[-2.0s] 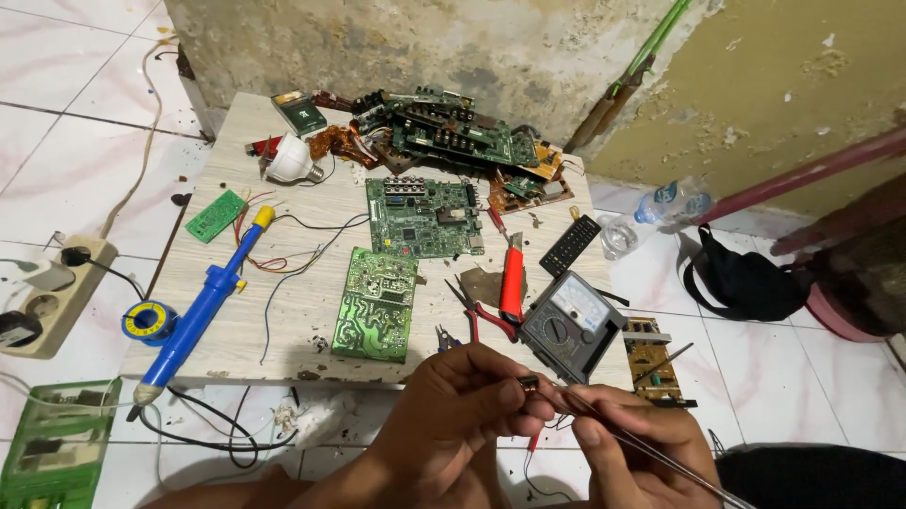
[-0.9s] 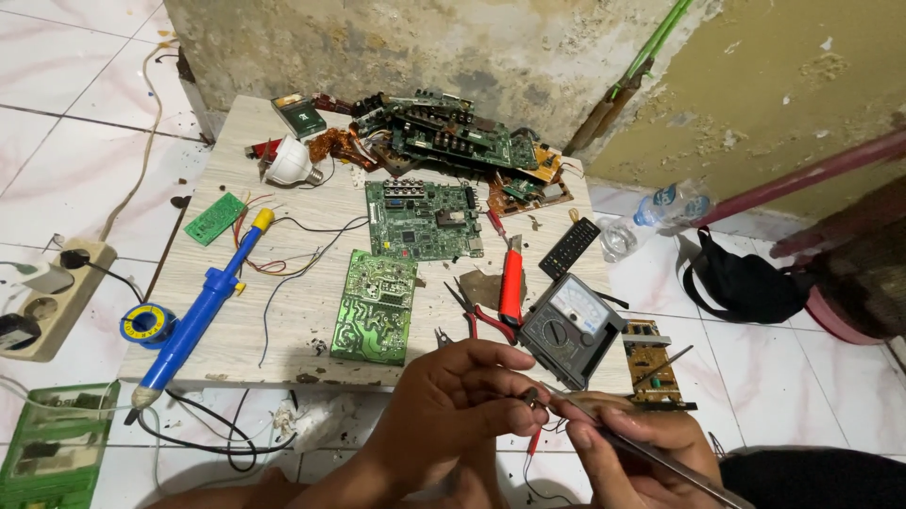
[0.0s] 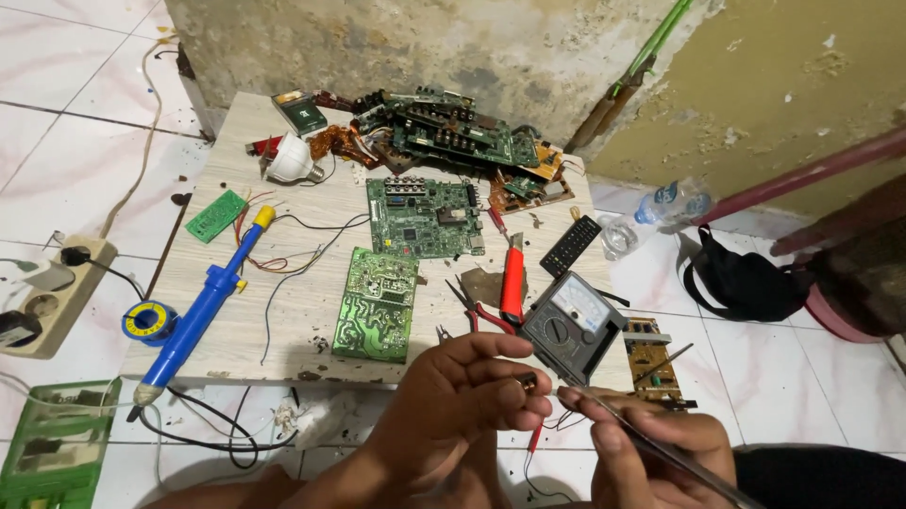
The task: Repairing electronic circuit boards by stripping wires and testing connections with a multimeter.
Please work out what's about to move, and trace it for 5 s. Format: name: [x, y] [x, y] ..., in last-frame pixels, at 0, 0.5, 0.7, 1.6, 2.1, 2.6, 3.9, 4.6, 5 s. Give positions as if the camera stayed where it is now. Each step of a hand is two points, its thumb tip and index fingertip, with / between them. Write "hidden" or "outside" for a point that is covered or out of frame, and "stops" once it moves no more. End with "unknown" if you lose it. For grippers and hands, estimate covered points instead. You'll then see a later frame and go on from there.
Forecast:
metal tweezers: [662, 450] [643, 459] [644, 459] [653, 452] [619, 454] [583, 438] [620, 442] [586, 437] [559, 446]
small copper wire coil: [527, 382] [535, 396] [539, 405] [526, 400] stops
left hand: [515, 397]/[528, 351] [524, 414]/[530, 363] [525, 432]/[531, 368] [522, 425]/[525, 386] [528, 432]/[516, 372] [522, 425]/[510, 368] [518, 422]/[504, 361] [524, 428]/[508, 371] [516, 427]/[504, 369]
right hand: [610, 433]/[649, 419] [588, 442]/[616, 423] [576, 443]/[610, 425] [620, 459]/[647, 434] [590, 457]/[615, 442] [588, 447]/[556, 426] [602, 440]/[639, 436] [580, 447]/[578, 428] [567, 460]/[551, 429]

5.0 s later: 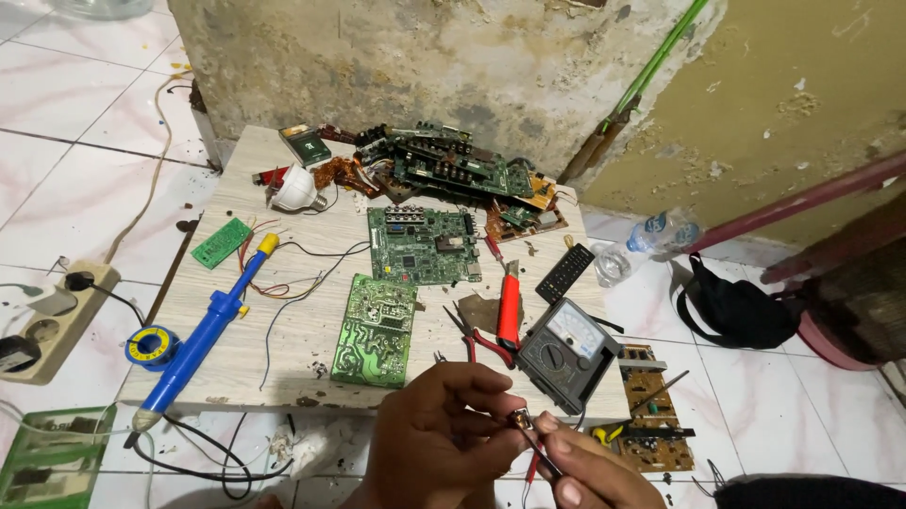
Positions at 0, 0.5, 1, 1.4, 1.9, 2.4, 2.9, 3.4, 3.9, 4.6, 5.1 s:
metal tweezers: [553, 468] [561, 470] [561, 467] [603, 453] hidden hidden hidden hidden hidden hidden hidden
small copper wire coil: [520, 418] [529, 423] [531, 425] [511, 408] [518, 411] [520, 427] [517, 419] hidden hidden [467, 393] hidden
left hand: [511, 448]/[499, 391] [518, 456]/[512, 400] [519, 456]/[517, 403] [513, 437]/[504, 382] [511, 437]/[511, 382] [510, 447]/[524, 403] [510, 436]/[521, 397] [487, 447]/[504, 402] [482, 463]/[490, 442] [468, 414]/[467, 391] [358, 460]/[352, 441]
right hand: [561, 482]/[545, 451] [578, 487]/[562, 455] [579, 483]/[561, 449] [617, 465]/[581, 438] [598, 435]/[576, 414] [542, 443]/[537, 433] [544, 435]/[547, 420] [538, 411]/[538, 421] [552, 441]/[559, 459] [724, 372]/[709, 401] [660, 424]/[655, 420]

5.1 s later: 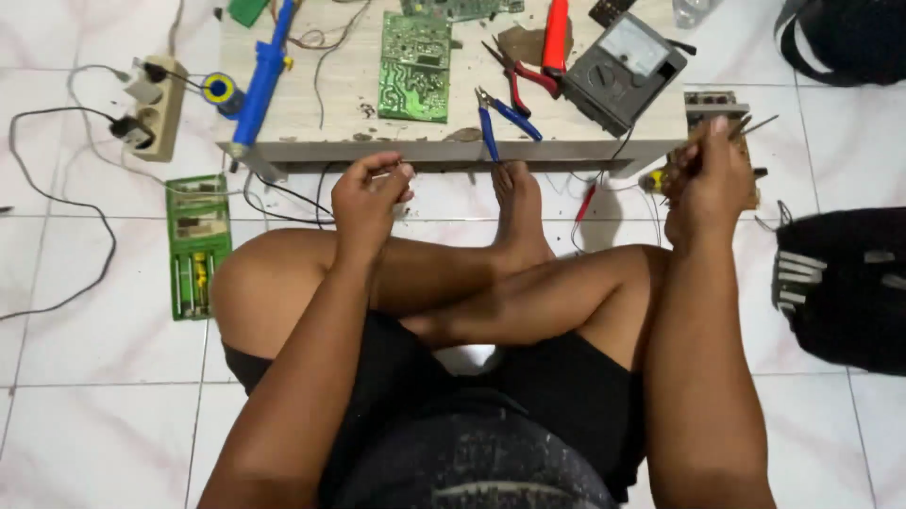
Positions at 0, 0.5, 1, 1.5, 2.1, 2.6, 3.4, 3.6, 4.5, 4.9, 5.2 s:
left hand: [403, 182]/[397, 171] [414, 200]/[410, 188] [456, 213]/[452, 194] [509, 239]/[496, 207] [362, 135]/[355, 117] [392, 200]/[385, 189] unknown
right hand: [716, 134]/[712, 136] [725, 141]/[693, 178] [729, 138]/[684, 176] [727, 131]/[678, 171] [527, 166]/[544, 159] [421, 143]/[410, 137] outside [476, 176]/[473, 172] [473, 183]/[474, 179] [487, 152]/[490, 155] [505, 111]/[503, 112]

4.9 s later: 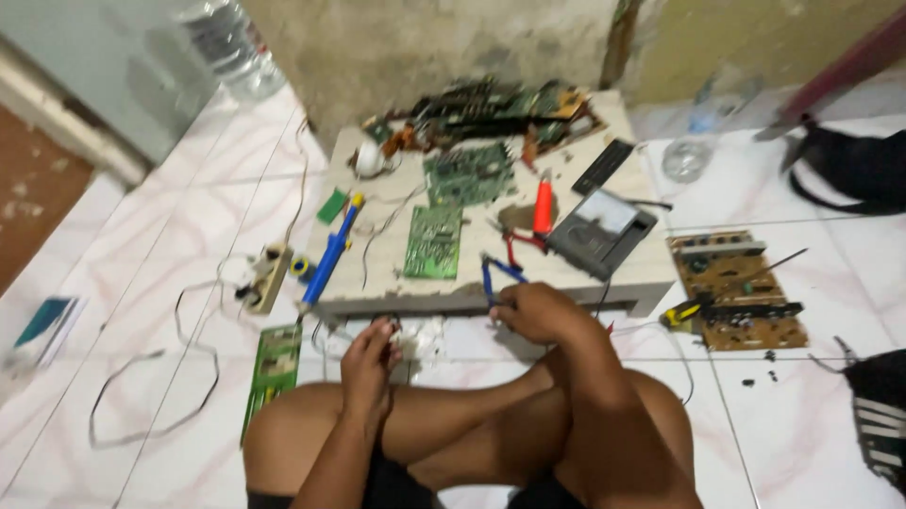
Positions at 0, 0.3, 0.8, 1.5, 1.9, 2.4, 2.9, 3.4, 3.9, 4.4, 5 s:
metal tweezers: hidden hidden hidden [506, 196] [503, 207] [502, 213] [494, 186] [504, 196] [502, 201] [500, 206] [524, 175]
small copper wire coil: hidden hidden [424, 173] [433, 192] [425, 192] [437, 206] [431, 197] [436, 200] [440, 198] [417, 188] [424, 192]
left hand: [383, 332]/[387, 321] [397, 297]/[400, 285] [421, 190]/[415, 175] [432, 209]/[424, 188] [428, 209]/[417, 187] [439, 218]/[423, 200] [434, 210]/[422, 192] [436, 210]/[426, 192] [431, 211]/[423, 198] [421, 200]/[412, 189] [420, 205]/[426, 188]
right hand: [498, 314]/[505, 314] [506, 282]/[508, 281] [492, 183]/[493, 175] [470, 207]/[466, 201] [472, 206]/[473, 203] [473, 207]/[474, 204] [475, 182]/[473, 178] [478, 193]/[477, 188] [475, 219]/[474, 215] [472, 225]/[472, 215] [522, 170]/[513, 176]

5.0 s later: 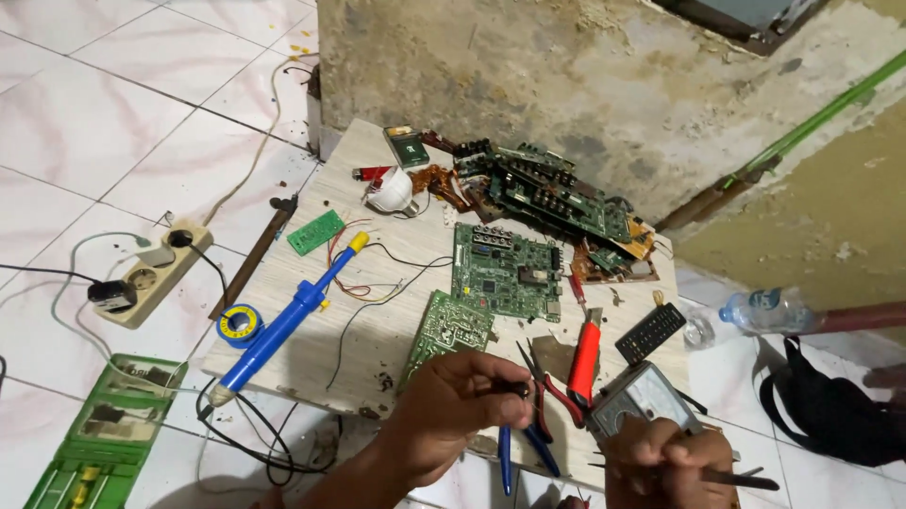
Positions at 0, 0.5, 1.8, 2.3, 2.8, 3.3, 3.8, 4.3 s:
metal tweezers: [701, 475] hidden [639, 461] [697, 473] [661, 487] [641, 493] [653, 494] [639, 497]
small copper wire coil: [521, 390] [542, 418] [561, 429] [554, 429] [542, 418] stops
left hand: [513, 412]/[521, 381] [527, 434]/[539, 404] [552, 448]/[558, 428] [538, 423]/[560, 422] [524, 409]/[546, 411] [525, 410]/[547, 412] [527, 415]/[551, 411] [528, 419]/[547, 414]
right hand: [691, 458]/[681, 465] [570, 445]/[569, 414] [580, 441]/[581, 436] [634, 439]/[656, 401] [770, 507]/[670, 474] [611, 490]/[660, 480] [622, 495]/[661, 478] [625, 504]/[640, 480]

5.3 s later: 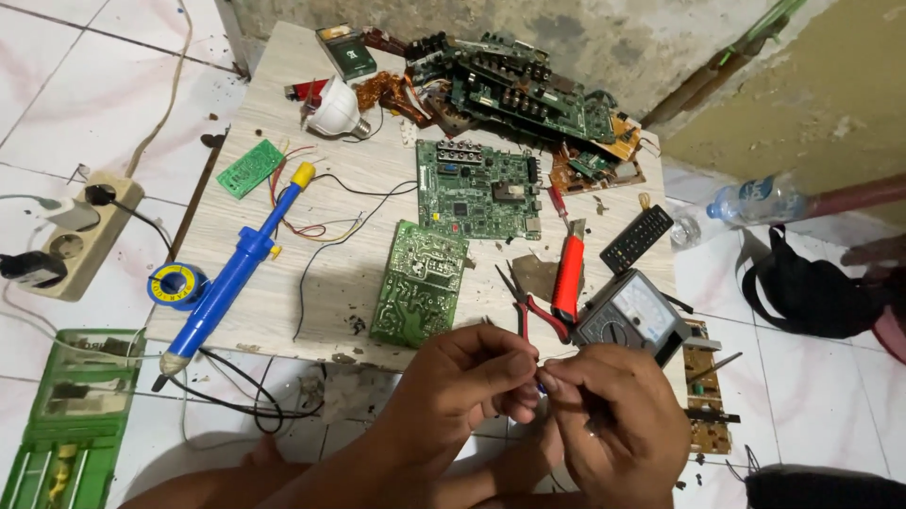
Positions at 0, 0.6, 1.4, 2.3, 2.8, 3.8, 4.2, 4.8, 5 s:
small copper wire coil: [537, 365] [543, 365] [536, 364] [516, 349] [521, 351] [529, 363] [526, 357] stops
left hand: [520, 366]/[530, 364] [527, 372]/[537, 355] [523, 374]/[533, 360] [492, 351]/[510, 335] [497, 351]/[518, 339] [507, 363]/[529, 350] [504, 360]/[525, 342] stops
right hand: [551, 390]/[559, 369] [560, 374]/[575, 364] [551, 378]/[563, 361] [574, 420]/[621, 404] [576, 404]/[615, 388] [569, 406]/[618, 389] [562, 405]/[608, 391] [573, 407]/[605, 398] [569, 407]/[612, 398]

